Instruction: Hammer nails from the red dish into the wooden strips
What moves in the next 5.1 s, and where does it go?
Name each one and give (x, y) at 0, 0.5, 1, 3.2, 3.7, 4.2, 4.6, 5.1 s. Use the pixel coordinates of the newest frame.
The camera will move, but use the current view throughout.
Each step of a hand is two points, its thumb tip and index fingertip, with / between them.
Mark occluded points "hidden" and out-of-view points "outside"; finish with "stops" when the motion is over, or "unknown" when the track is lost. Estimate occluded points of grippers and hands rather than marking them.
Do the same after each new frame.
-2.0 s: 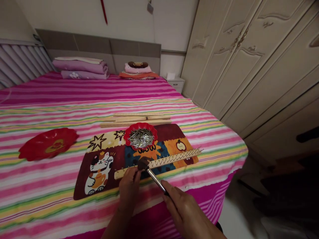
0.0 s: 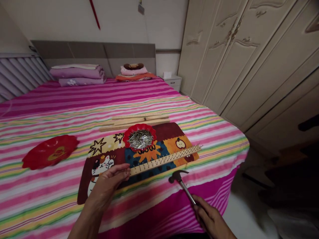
metal nail: hidden hidden hidden hidden hidden (131, 152) (124, 173) (127, 171)
left hand: (129, 171)/(128, 167) (132, 172)/(131, 171) (133, 171)/(132, 171) (137, 145)/(138, 146) (135, 143)/(136, 146) (131, 155)/(131, 151) (123, 174)/(123, 171) (126, 174)/(126, 172)

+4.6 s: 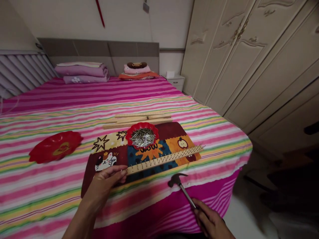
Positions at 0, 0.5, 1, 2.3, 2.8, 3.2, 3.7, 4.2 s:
left hand: (126, 171)/(126, 168) (129, 171)/(129, 169) (131, 171)/(132, 171) (130, 170)/(131, 167) (145, 142)/(147, 143) (145, 141)/(146, 143) (126, 164)/(122, 164) (124, 171)/(123, 170)
right hand: (195, 207)/(188, 200) (195, 208)/(188, 199) (191, 213)/(182, 200) (190, 209)/(181, 197) unknown

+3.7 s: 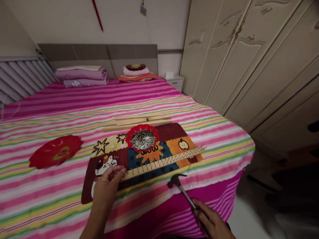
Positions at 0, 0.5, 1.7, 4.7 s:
left hand: (126, 168)/(122, 167) (124, 174)/(123, 174) (126, 176)/(126, 174) (121, 149)/(118, 149)
right hand: (195, 208)/(187, 201) (195, 208)/(188, 201) (193, 216)/(184, 203) (200, 210)/(192, 200)

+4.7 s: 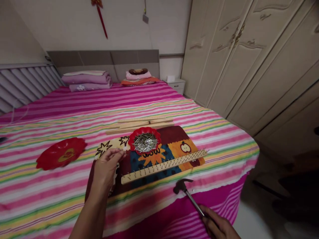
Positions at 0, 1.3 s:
claw hammer: (193, 201) (164, 200)
metal nail: (124, 152) (123, 181)
left hand: (124, 152)/(121, 152) (122, 184)/(122, 183)
right hand: (204, 216)/(195, 205) (175, 221)/(166, 199)

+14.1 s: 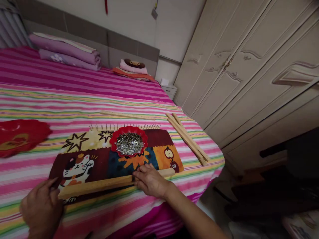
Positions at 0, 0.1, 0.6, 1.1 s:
wooden strip with holes: (119, 182) (119, 179) (121, 171) (123, 173)
right hand: (134, 184)/(132, 177) (134, 179)/(133, 174) (138, 172)/(136, 165) (137, 184)/(133, 175)

